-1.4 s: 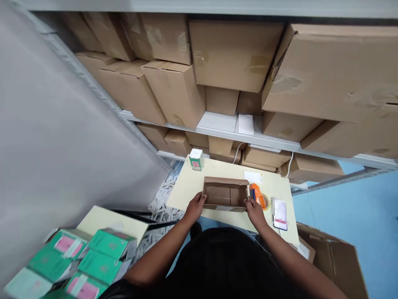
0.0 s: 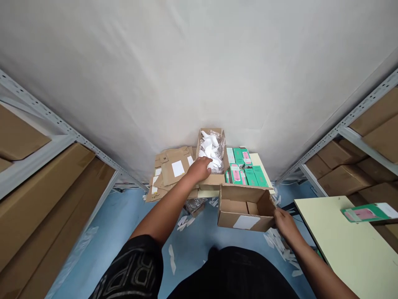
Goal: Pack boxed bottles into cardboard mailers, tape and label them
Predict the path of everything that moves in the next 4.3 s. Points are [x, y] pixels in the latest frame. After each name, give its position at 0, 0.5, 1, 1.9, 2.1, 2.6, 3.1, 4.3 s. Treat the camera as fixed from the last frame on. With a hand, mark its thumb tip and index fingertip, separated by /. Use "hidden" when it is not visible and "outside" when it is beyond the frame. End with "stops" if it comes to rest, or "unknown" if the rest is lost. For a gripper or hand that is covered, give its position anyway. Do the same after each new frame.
small cardboard mailer box: [246, 208] [230, 206] [227, 207] [243, 210] [261, 213] [327, 240] [387, 258] outside
green and pink boxed bottle: [368, 213] [368, 213] [368, 213] [368, 213] [368, 213] [368, 213] [368, 213] [389, 246]
white part in clear plastic bag: hidden hidden [218, 161] [241, 205] [260, 211] [320, 235] [384, 254] hidden
left hand: [210, 169]/[213, 161] [210, 167]/[212, 166] [218, 163]/[220, 163] [245, 220]/[248, 217] [257, 217]/[262, 210] [323, 219]/[326, 211] [387, 224]/[386, 223] outside/[394, 209]
right hand: [275, 211]/[274, 218] [258, 206]/[257, 213] [255, 205]/[252, 211] [272, 216]/[267, 221] [291, 229]/[284, 233] [371, 275]/[355, 271] outside outside

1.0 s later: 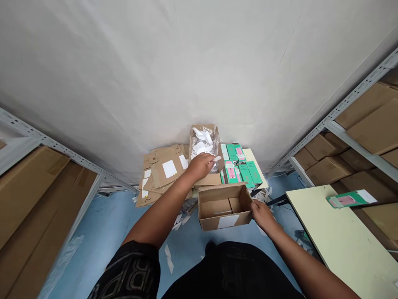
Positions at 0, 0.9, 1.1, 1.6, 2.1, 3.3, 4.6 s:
small cardboard mailer box: [225, 208] [242, 210] [259, 212] [319, 230] [367, 240] [388, 232] [365, 239]
green and pink boxed bottle: [351, 199] [351, 199] [351, 199] [351, 199] [351, 199] [370, 229] [346, 238]
white part in clear plastic bag: [213, 161] [239, 206] [259, 210] [313, 226] [365, 237] hidden hidden
left hand: [214, 164]/[216, 164] [245, 222]/[247, 218] [257, 217]/[261, 209] [315, 212]/[317, 204] [368, 210]/[366, 209] [378, 207]/[374, 196] [338, 222]/[333, 224]
right hand: [252, 204]/[250, 210] [269, 213]/[265, 218] [288, 224]/[281, 228] [357, 258]/[343, 256] outside/[383, 270] outside outside/[387, 273]

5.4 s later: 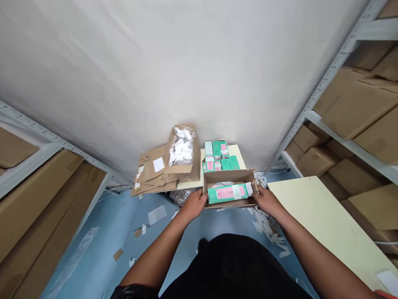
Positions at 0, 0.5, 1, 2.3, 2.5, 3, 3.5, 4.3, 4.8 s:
small cardboard mailer box: [229, 189] [188, 188] [190, 190] [191, 193] [192, 192] [201, 191] [252, 204] [333, 232] [329, 227]
green and pink boxed bottle: [229, 193] [191, 191] [192, 193] [197, 191] [198, 192] [202, 193] [256, 207] [333, 233] [331, 226]
white part in clear plastic bag: [223, 184] [183, 183] [186, 185] hidden hidden hidden hidden hidden hidden
white part in clear plastic bag: hidden hidden hidden [187, 182] [190, 189] [202, 192] [257, 207] [335, 236] [329, 229]
left hand: [205, 194]/[207, 199] [163, 187]/[166, 193] [177, 162]/[178, 155] [178, 185]/[187, 180] [185, 194]/[194, 183] [184, 182]/[191, 179] [246, 207]/[259, 206] [307, 211]/[311, 209] unknown
right hand: [253, 193]/[250, 191] [210, 192]/[208, 191] [207, 194]/[206, 194] [207, 192]/[206, 192] [209, 193]/[208, 193] [223, 200]/[221, 198] [275, 220]/[271, 216] unknown

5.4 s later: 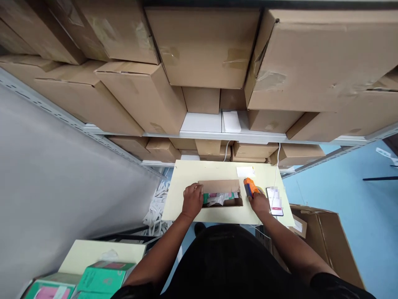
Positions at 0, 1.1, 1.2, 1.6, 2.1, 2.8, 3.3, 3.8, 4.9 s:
orange and blue tape dispenser: [251, 189] [247, 196] [244, 197] [227, 206] [239, 196] [233, 190] [236, 190] [255, 189] [251, 190]
left hand: [202, 194]/[203, 186] [231, 186]/[233, 191] [230, 187]/[231, 194] [211, 199]/[211, 203] [186, 196]/[188, 196] [197, 190]/[199, 191] [208, 191]/[210, 181] stops
right hand: [250, 196]/[253, 196] [253, 196]/[256, 203] [250, 197]/[254, 204] [229, 203]/[237, 209] [238, 192]/[249, 197] [233, 187]/[243, 193] [235, 186]/[245, 192] [253, 186]/[264, 191] [252, 191]/[256, 195]

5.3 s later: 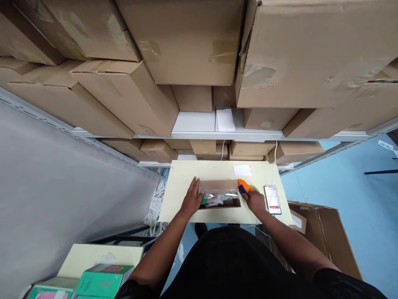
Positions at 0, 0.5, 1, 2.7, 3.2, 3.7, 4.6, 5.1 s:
small cardboard mailer box: [219, 194] [217, 194] [216, 185] [215, 179] [217, 184] [211, 194] [215, 189] [210, 189]
orange and blue tape dispenser: [246, 189] [251, 193] [251, 193] hidden [237, 216] [230, 189] [240, 216] [241, 200]
left hand: [202, 191]/[200, 179] [193, 199]/[198, 197] [201, 192]/[201, 190] [243, 184]/[240, 181] [232, 170]/[225, 166] [204, 204]/[197, 187] [232, 206]/[221, 189] [209, 220]/[223, 199]
right hand: [244, 194]/[248, 196] [236, 207]/[235, 194] [235, 183]/[236, 184] unknown

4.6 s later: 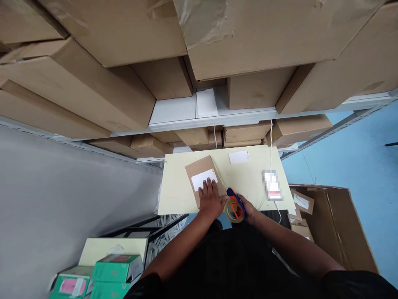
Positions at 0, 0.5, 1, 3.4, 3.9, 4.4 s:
small cardboard mailer box: [205, 180] [201, 181] [207, 180] [207, 179] [197, 179] [199, 177]
orange and blue tape dispenser: [235, 205] [236, 189] [246, 198] hidden [228, 189] [212, 215]
left hand: [226, 196]/[214, 180] [203, 212]/[216, 190] [218, 210]/[227, 197] [228, 190]/[220, 174] [218, 194]/[217, 177] [219, 191]/[218, 174]
right hand: [237, 194]/[230, 199] [234, 177]/[232, 184] [247, 186]/[242, 193] unknown

